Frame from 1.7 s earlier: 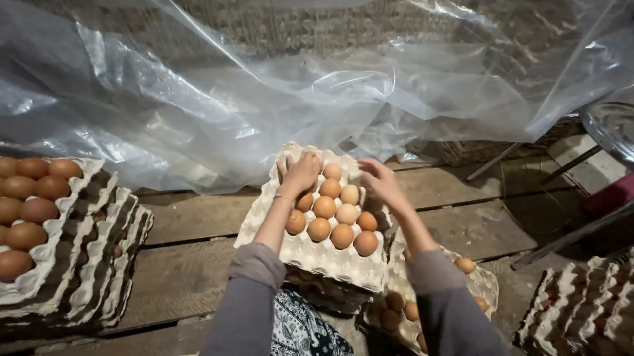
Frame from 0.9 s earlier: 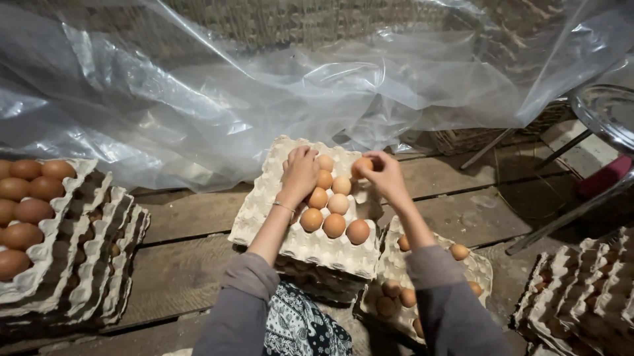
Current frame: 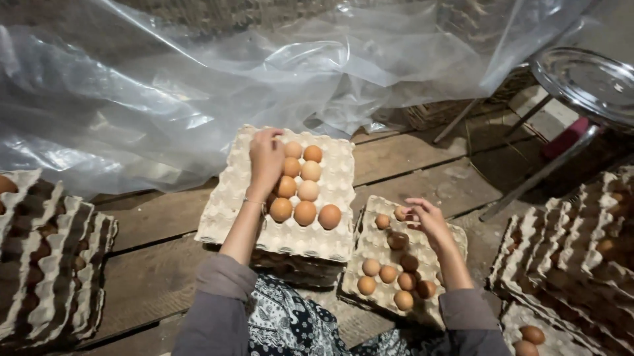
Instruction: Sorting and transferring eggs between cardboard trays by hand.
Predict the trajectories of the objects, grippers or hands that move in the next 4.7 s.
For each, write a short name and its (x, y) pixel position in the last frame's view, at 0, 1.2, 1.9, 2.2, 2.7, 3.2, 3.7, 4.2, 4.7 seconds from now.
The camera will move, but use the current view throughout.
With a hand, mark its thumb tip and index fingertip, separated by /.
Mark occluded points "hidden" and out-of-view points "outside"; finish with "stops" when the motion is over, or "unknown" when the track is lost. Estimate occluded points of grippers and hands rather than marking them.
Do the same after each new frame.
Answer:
tan egg: (437, 213) (437, 213) (437, 213) (437, 213) (437, 213) (437, 213) (437, 213) (436, 209) (467, 253)
brown egg: (409, 263) (406, 249) (478, 252) (417, 247) (411, 250) stops
left hand: (278, 144)/(283, 135) (384, 185)/(384, 171) (378, 246)/(381, 238) (366, 239)/(372, 229) (379, 275)/(372, 247) (380, 277)/(374, 246) (378, 273)/(375, 245) (383, 263)/(378, 241) (387, 253)/(381, 241)
right hand: (413, 208)/(408, 201) (404, 255)/(407, 241) (486, 252)/(484, 244) (414, 249)/(420, 237) (394, 268)/(388, 253) (400, 235)/(406, 220) (403, 231)/(403, 212) (438, 216)/(436, 204) (465, 238)/(462, 230)

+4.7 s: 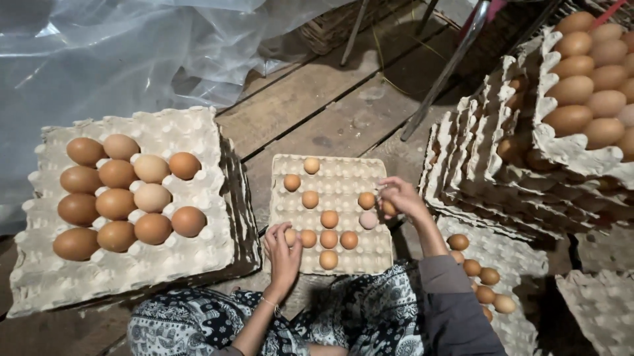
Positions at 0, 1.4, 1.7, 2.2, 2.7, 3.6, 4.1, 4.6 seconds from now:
tan egg: (388, 207) hidden hidden (331, 241) (326, 235) (232, 244) (94, 297) (90, 296)
tan egg: (328, 259) (328, 259) (328, 259) (328, 259) (328, 260) (295, 211) (172, 142) (148, 141)
left hand: (300, 236)/(292, 224) (277, 243)/(279, 230) (280, 256)/(281, 241) (332, 265)/(324, 227) (336, 244)/(326, 224) (240, 242)/(231, 223) (89, 299)/(78, 286) (85, 297)/(78, 282)
right hand: (382, 192)/(379, 183) (332, 254)/(322, 240) (333, 252)/(322, 243) (338, 254)/(332, 228) (330, 275)/(329, 254) (287, 195)/(279, 186) (153, 163)/(160, 128) (127, 159)/(132, 122)

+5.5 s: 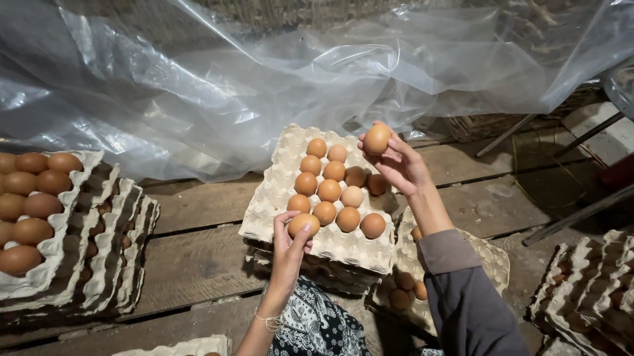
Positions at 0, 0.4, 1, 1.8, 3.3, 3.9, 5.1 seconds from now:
tan egg: (303, 226) (304, 227) (304, 227) (310, 223) (368, 193) stops
tan egg: (376, 139) (371, 149) (374, 146) (357, 156) (353, 150) stops
brown egg: (470, 274) (470, 274) (470, 274) (470, 274) (470, 274) (465, 278) (279, 177)
left hand: (308, 229)/(299, 214) (309, 229)/(301, 214) (306, 229)/(300, 214) (320, 227)/(308, 210) (437, 280)/(434, 261) (399, 287)/(395, 259) (270, 222)/(262, 199)
right hand: (390, 144)/(377, 123) (378, 160)/(374, 133) (382, 147)/(374, 137) (354, 161)/(360, 149) (488, 271)/(486, 264) (458, 284)/(459, 269) (273, 186)/(282, 168)

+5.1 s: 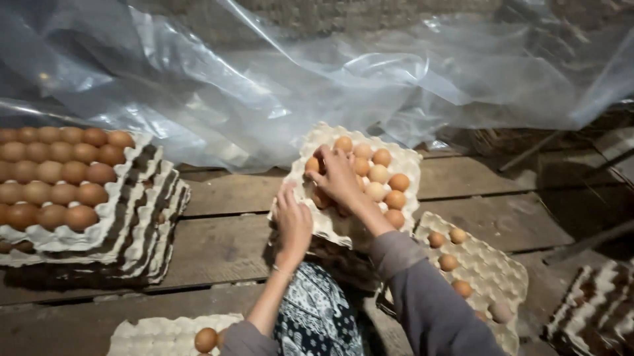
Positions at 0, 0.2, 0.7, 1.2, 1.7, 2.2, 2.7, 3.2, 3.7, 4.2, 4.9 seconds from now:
brown egg: (460, 274) (460, 274) (460, 274) (460, 274) (460, 274) (463, 272) (463, 268) (457, 265) (461, 272) (457, 258) (406, 213)
brown egg: (456, 291) (456, 291) (456, 291) (456, 291) (497, 285) (522, 311) (514, 327) (511, 330) (507, 334) (511, 297) (490, 255)
brown egg: (473, 303) (473, 303) (473, 303) (473, 303) (473, 303) (473, 303) (473, 303) (471, 299) (491, 299) (468, 274) (468, 274)
left hand: (301, 207)/(296, 184) (301, 206)/(296, 183) (417, 234)/(432, 228) (410, 264)/(418, 252) (427, 264)/(431, 253) (459, 281)/(480, 266) (469, 252)/(480, 260) (469, 275)/(469, 260) (470, 272)/(475, 259) (466, 248)/(468, 254) (413, 189)/(419, 200)
right hand: (307, 174)/(316, 158) (320, 165)/(318, 153) (506, 235)/(502, 226) (473, 291)/(469, 275) (493, 289)/(507, 275) (534, 295)/(524, 292) (520, 302)/(512, 295) (476, 313)/(476, 293) (493, 306)/(493, 284) (514, 270)/(509, 260) (455, 251)/(456, 247)

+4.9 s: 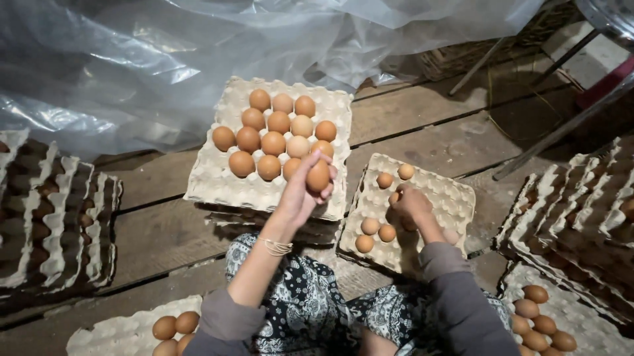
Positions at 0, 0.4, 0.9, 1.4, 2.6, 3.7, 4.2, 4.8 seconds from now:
brown egg: (318, 176) (257, 150) (180, 156) (190, 124) (231, 100) stops
brown egg: (423, 196) (410, 176) (237, 111) (224, 120) stops
brown egg: (408, 219) (408, 219) (408, 219) (408, 219) (408, 219) (408, 219) (406, 213) (446, 216)
brown egg: (386, 232) (386, 232) (386, 232) (386, 232) (386, 232) (424, 230) (425, 232) (427, 234)
pale pinkish-brown egg: (369, 225) (369, 225) (369, 225) (369, 225) (369, 225) (364, 217) (384, 223) (385, 230)
left hand: (314, 150)/(325, 161) (241, 138)/(253, 139) (182, 155)/(175, 143) (198, 121)/(187, 110) (387, 166)/(395, 161) (369, 229)/(365, 211) (389, 232)/(384, 215) (360, 206)/(366, 207)
right hand: (394, 198)/(396, 193) (417, 168)/(406, 162) (229, 124)/(238, 92) (242, 114)/(231, 101) (437, 220)/(432, 211) (412, 234)/(421, 219) (409, 225)/(413, 205) (443, 220)/(447, 208)

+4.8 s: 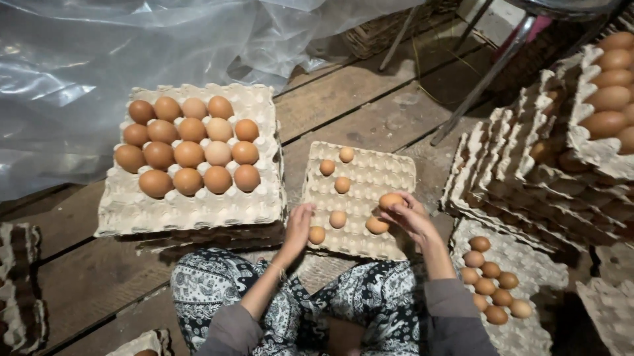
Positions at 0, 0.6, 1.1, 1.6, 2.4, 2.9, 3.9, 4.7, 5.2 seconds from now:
brown egg: (391, 203) (394, 217) (396, 230) (311, 193) (244, 199) (200, 204) (183, 225) stops
brown egg: (377, 223) (377, 224) (386, 206) (289, 161) (124, 210) (124, 206) (123, 198) stops
tan egg: (316, 234) (317, 234) (316, 232) (231, 233) (77, 241) (126, 223) (120, 229) stops
left hand: (309, 208)/(316, 207) (311, 232)/(315, 222) (326, 241)/(317, 223) (245, 227)/(246, 218) (65, 226)/(72, 224) (95, 218)/(117, 198) (102, 239)/(87, 220) (261, 221)/(268, 211) (325, 236)/(324, 219)
right hand: (390, 207)/(392, 194) (377, 234)/(377, 217) (398, 199)/(380, 199) (293, 166)/(293, 150) (100, 197)/(115, 184) (197, 216)/(195, 189) (214, 224)/(201, 210) (380, 187)/(376, 178) (377, 201)/(372, 192)

